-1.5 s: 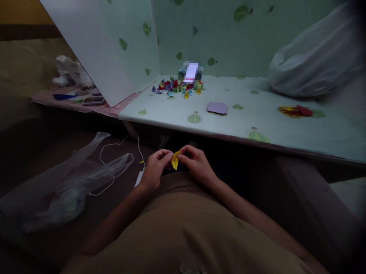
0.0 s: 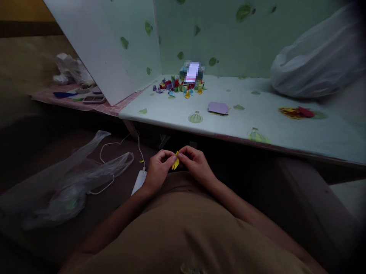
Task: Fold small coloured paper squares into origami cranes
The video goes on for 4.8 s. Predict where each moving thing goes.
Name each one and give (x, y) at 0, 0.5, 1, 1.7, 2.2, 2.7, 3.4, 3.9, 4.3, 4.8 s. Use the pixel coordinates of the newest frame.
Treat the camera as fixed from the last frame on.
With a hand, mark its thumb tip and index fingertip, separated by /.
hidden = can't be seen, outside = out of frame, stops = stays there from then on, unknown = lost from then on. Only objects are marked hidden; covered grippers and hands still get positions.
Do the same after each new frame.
yellow origami paper: (176, 161) (176, 163) (176, 165) (176, 165) (176, 172) (176, 166) (176, 160) (176, 158) stops
left hand: (177, 156)/(176, 158) (176, 155)/(176, 159) (178, 156)/(177, 159) (177, 157)/(176, 162) (176, 159)/(176, 164) (176, 158)/(177, 163) (176, 157)/(176, 156) (176, 156)/(174, 153) (175, 156)/(173, 151) (174, 156)/(171, 151)

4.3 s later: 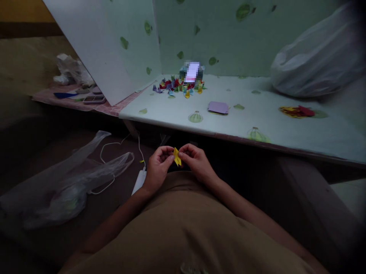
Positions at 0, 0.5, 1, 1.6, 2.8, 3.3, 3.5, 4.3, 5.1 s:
left hand: (175, 156)/(173, 150) (174, 155)/(171, 151) (176, 157)/(174, 155) (175, 157)/(174, 155) (176, 156)/(176, 156) stops

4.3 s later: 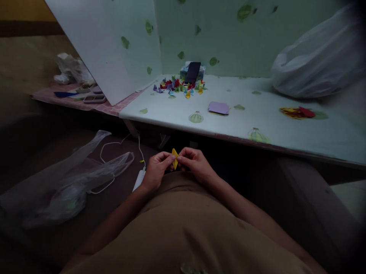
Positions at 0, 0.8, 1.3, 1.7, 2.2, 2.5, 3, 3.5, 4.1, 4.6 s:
left hand: (176, 156)/(175, 160) (176, 157)/(177, 159) (176, 157)/(176, 159) (176, 157)/(170, 153) (176, 157)/(171, 154) (177, 156)/(170, 153) (177, 158)/(169, 157) (177, 158)/(175, 156) stops
right hand: (175, 158)/(181, 161) (177, 154)/(178, 160) (177, 154)/(178, 160) (175, 158)/(178, 153) (175, 157)/(179, 154) (176, 155)/(179, 153) (176, 156)/(178, 157) stops

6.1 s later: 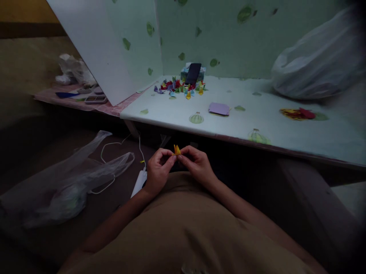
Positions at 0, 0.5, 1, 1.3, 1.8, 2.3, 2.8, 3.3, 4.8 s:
right hand: (178, 157)/(178, 159) (178, 156)/(178, 159) (180, 154)/(181, 155) (175, 157)/(178, 160) (176, 157)/(180, 158) (177, 156)/(179, 156) (178, 157)/(177, 158) (179, 154)/(182, 152) (178, 155)/(184, 154)

